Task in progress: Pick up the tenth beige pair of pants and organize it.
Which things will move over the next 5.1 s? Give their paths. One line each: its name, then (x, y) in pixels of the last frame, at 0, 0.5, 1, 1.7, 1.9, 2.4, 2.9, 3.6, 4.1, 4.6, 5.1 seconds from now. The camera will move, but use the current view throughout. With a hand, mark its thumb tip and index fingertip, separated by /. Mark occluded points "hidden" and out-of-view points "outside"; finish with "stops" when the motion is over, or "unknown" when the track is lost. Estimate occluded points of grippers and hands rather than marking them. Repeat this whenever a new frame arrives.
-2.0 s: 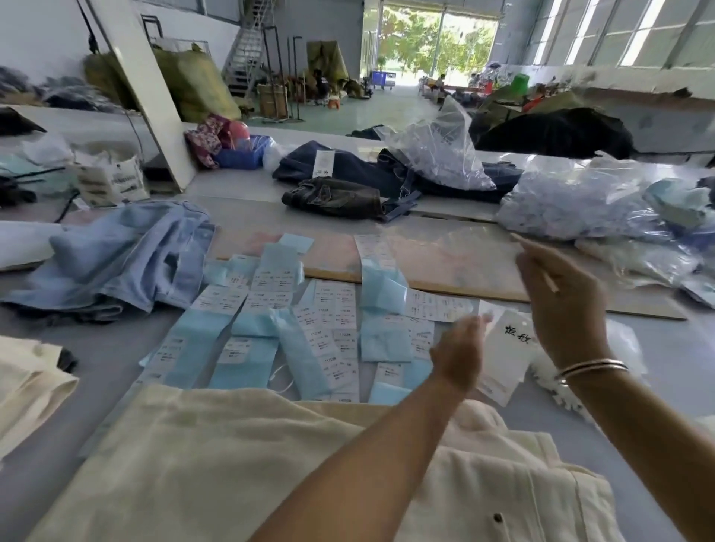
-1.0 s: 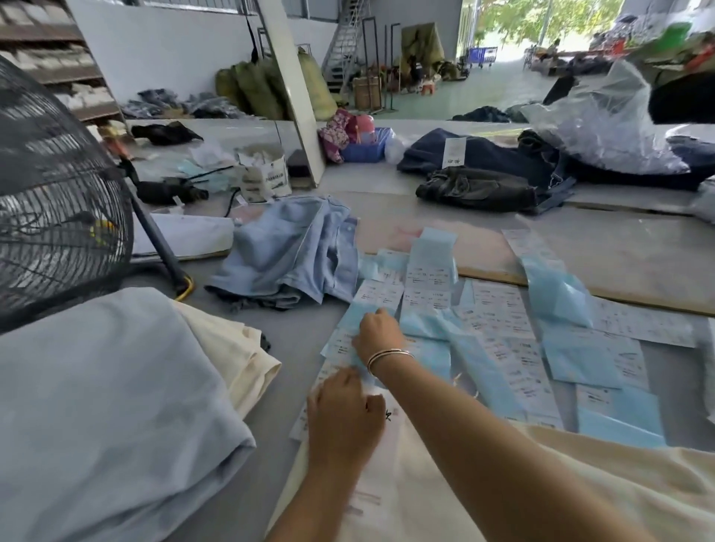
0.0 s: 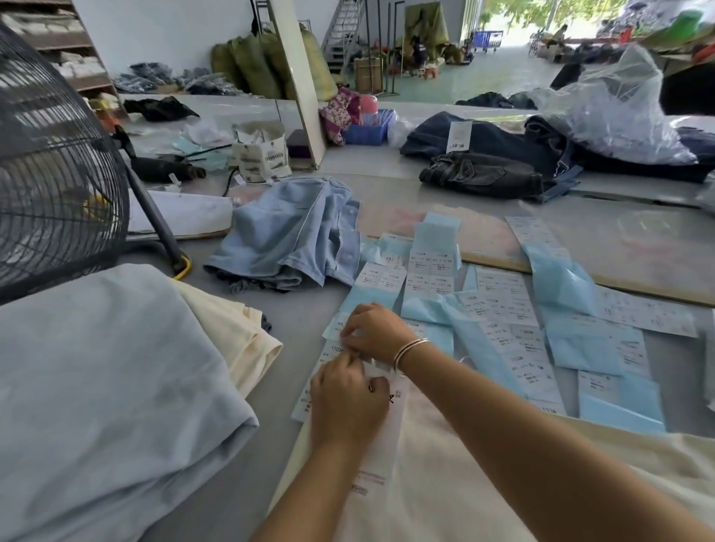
white hang tag: (382, 441) (380, 444) (379, 438) outside outside outside outside outside outside outside outside
small white sticker label: (354, 344) (357, 353) (369, 280) outside outside outside outside hidden hidden hidden hidden
left hand: (369, 378)/(361, 373) (370, 375)/(361, 378) (365, 379)/(357, 382) (552, 470)/(574, 479) (543, 466)/(563, 472) (579, 516)/(556, 462) (650, 507)/(592, 407) (637, 531)/(637, 477) (637, 527)/(638, 480) (665, 525)/(644, 481) (662, 524)/(637, 483)
right hand: (343, 333)/(341, 333) (346, 340)/(350, 344) (382, 275)/(385, 280) outside outside outside outside outside outside outside outside

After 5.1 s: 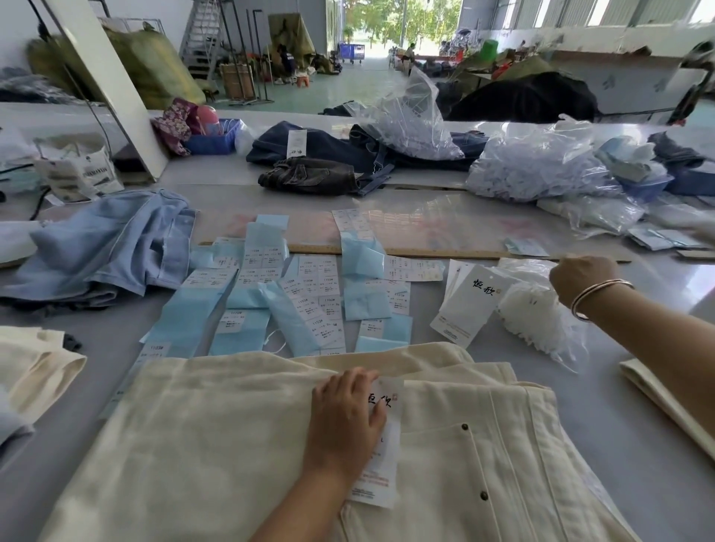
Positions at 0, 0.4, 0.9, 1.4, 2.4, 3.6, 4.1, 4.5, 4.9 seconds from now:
white hang tag: (381, 443) (380, 443) (382, 443) (382, 443) (337, 447) (374, 422) (382, 427) (380, 432) (381, 448)
thin white tag string: hidden hidden hidden (550, 276) (410, 406) (389, 407) stops
left hand: (378, 405)/(377, 385) (379, 406)/(377, 386) (378, 405)/(377, 386) (379, 409)/(376, 385) (397, 437)/(377, 388) (362, 415)/(369, 427) (376, 419)/(383, 433) (380, 411)/(387, 403) (384, 403)/(387, 411)
right hand: (557, 276)/(552, 278) (547, 279)/(560, 285) (536, 281)/(536, 283) (552, 270)/(559, 277) (401, 402)/(412, 401) (389, 408)/(389, 417) (395, 409)/(397, 420) (393, 409)/(391, 420) (393, 411)/(397, 419)

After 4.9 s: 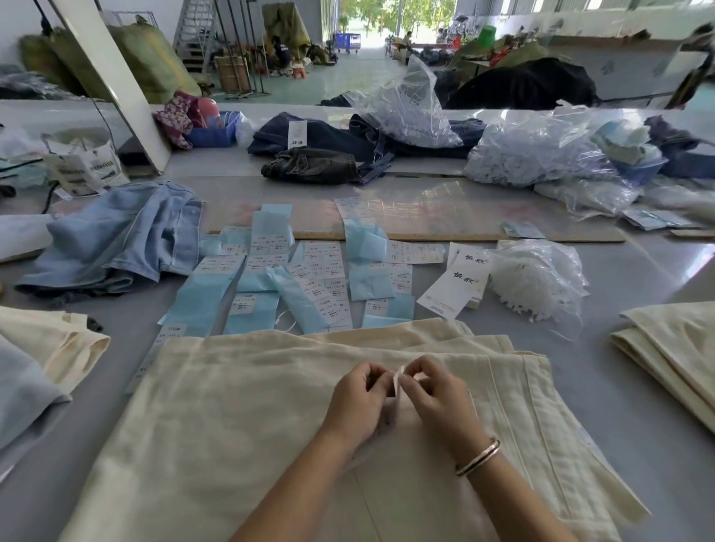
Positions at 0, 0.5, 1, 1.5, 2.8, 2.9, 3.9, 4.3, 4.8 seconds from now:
beige pants: (330, 441) (330, 441) (337, 419) (342, 418) (351, 422) (349, 422) (360, 421) stops
white hang tag: (389, 411) (456, 385) (500, 391) (490, 395) (490, 402) (490, 401) (504, 376) (494, 383) (498, 389)
thin white tag string: (398, 374) (492, 349) (546, 346) (526, 341) (518, 336) (520, 336) (553, 322) (547, 320) (542, 327)
left hand: (391, 372)/(394, 378) (496, 323)/(492, 329) (514, 347)/(504, 362) (515, 339)/(520, 345) (523, 340)/(522, 344) (513, 334)/(514, 340) (538, 324)/(533, 307) (531, 315)/(533, 311) (527, 314)/(528, 312)
right hand: (399, 378)/(403, 384) (498, 354)/(489, 355) (552, 352)/(546, 360) (524, 341)/(534, 358) (523, 338)/(533, 343) (526, 336)/(529, 335) (570, 319)/(556, 307) (565, 327)/(548, 317) (557, 326)/(540, 317)

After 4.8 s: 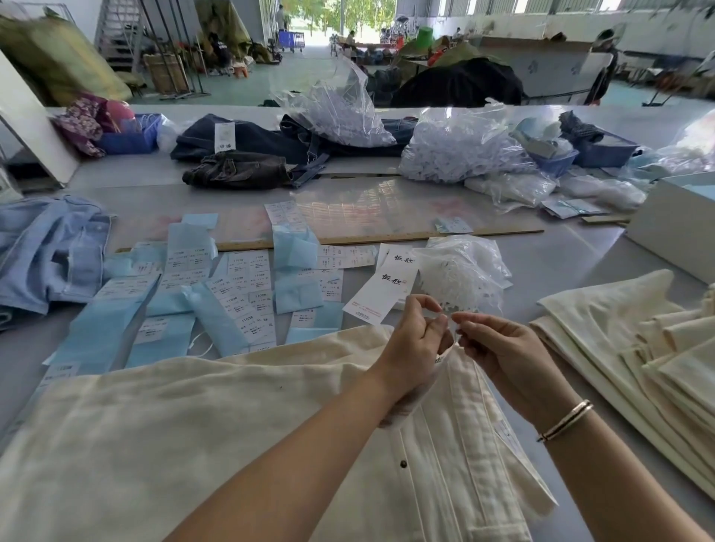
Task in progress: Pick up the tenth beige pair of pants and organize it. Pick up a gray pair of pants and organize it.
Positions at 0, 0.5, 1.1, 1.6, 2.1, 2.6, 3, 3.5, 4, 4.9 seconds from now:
beige pants: (268, 453) (268, 453) (268, 453) (259, 477) (206, 501) hidden hidden hidden hidden (562, 381)
gray pants: hidden hidden hidden outside outside hidden hidden hidden hidden (261, 473)
white hang tag: (413, 397) (418, 398) (421, 411) (427, 398) (399, 439) hidden hidden hidden hidden hidden
small white sticker label: hidden hidden hidden (428, 400) (398, 442) hidden hidden hidden hidden hidden
thin white tag string: (452, 327) (452, 332) (436, 341) hidden hidden hidden hidden hidden hidden hidden
left hand: (440, 315)/(439, 313) (441, 316)/(439, 315) (430, 331)/(432, 328) (174, 403)/(156, 384) (30, 501)/(24, 449) unknown
right hand: (464, 326)/(449, 319) (458, 327)/(468, 321) (443, 350)/(444, 355) (454, 369)/(444, 357) (93, 511)/outside unknown

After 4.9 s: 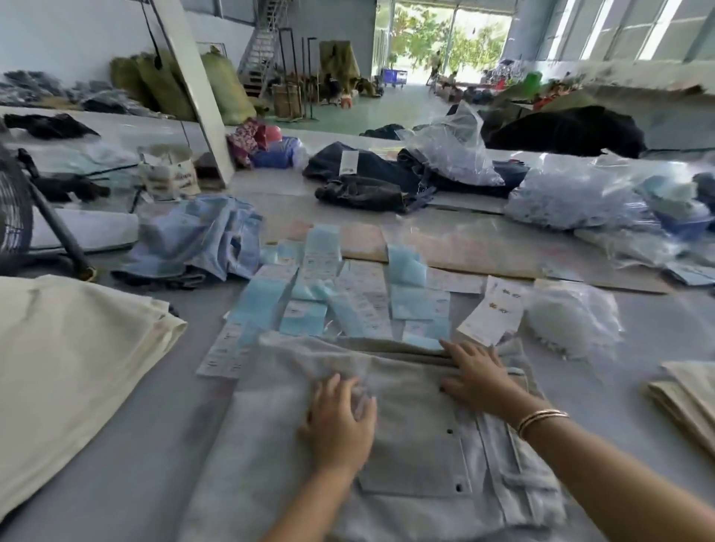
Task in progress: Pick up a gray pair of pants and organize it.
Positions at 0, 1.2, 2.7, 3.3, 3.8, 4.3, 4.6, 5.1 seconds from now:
gray pants: (374, 447) (349, 449) (340, 455) (341, 451) (343, 451) (345, 454) (337, 453) (337, 454)
left hand: (380, 405)/(365, 400) (397, 408)/(411, 401) (391, 410)/(398, 413) (439, 404)/(428, 392) (447, 418)/(438, 396) (441, 388)/(445, 396) (423, 406)/(439, 412) (454, 428)/(445, 402)
right hand: (441, 379)/(443, 339) (443, 411)/(441, 388) (441, 400)/(431, 402) (443, 390)/(432, 386) (440, 406)/(436, 395) (446, 409)/(440, 392) (457, 426)/(441, 423) (468, 396)/(446, 396)

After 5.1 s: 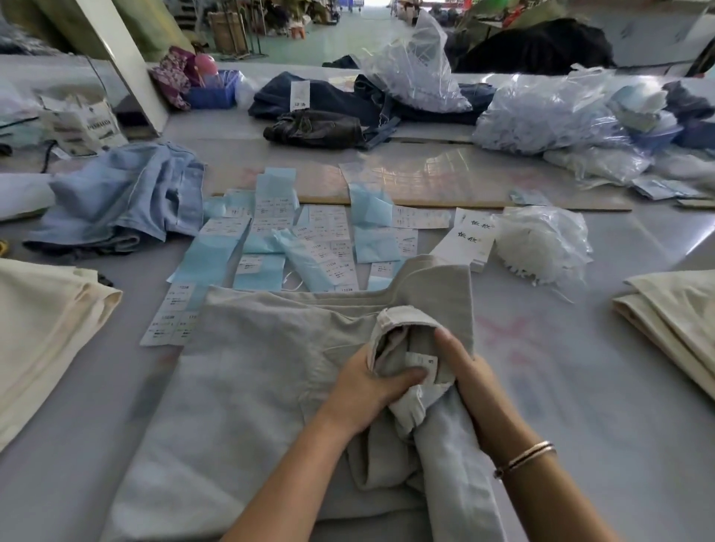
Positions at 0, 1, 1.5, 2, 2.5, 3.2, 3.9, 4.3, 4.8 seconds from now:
gray pants: (302, 408) (337, 406) (355, 380) stops
white hang tag: (461, 246) (461, 246) (461, 246) (464, 237) (476, 221) (318, 303) (288, 326) stops
blue label backing strip: (311, 260) (311, 260) (311, 260) (311, 260) (311, 260) (311, 260) (309, 254) (309, 252) (318, 246)
left hand: (422, 367)/(413, 341) (457, 373)/(470, 360) (448, 371)/(433, 333) (444, 364)/(423, 329) (444, 363)/(426, 331) (307, 280)/(309, 291) (323, 306)/(329, 290) stops
right hand: (434, 333)/(412, 336) (511, 398)/(481, 393) (473, 271)/(474, 253) (463, 266)/(468, 254) (480, 240)/(484, 251) (360, 264)/(354, 262) (332, 275)/(335, 279) (329, 277)/(338, 285) (339, 269)/(344, 272)

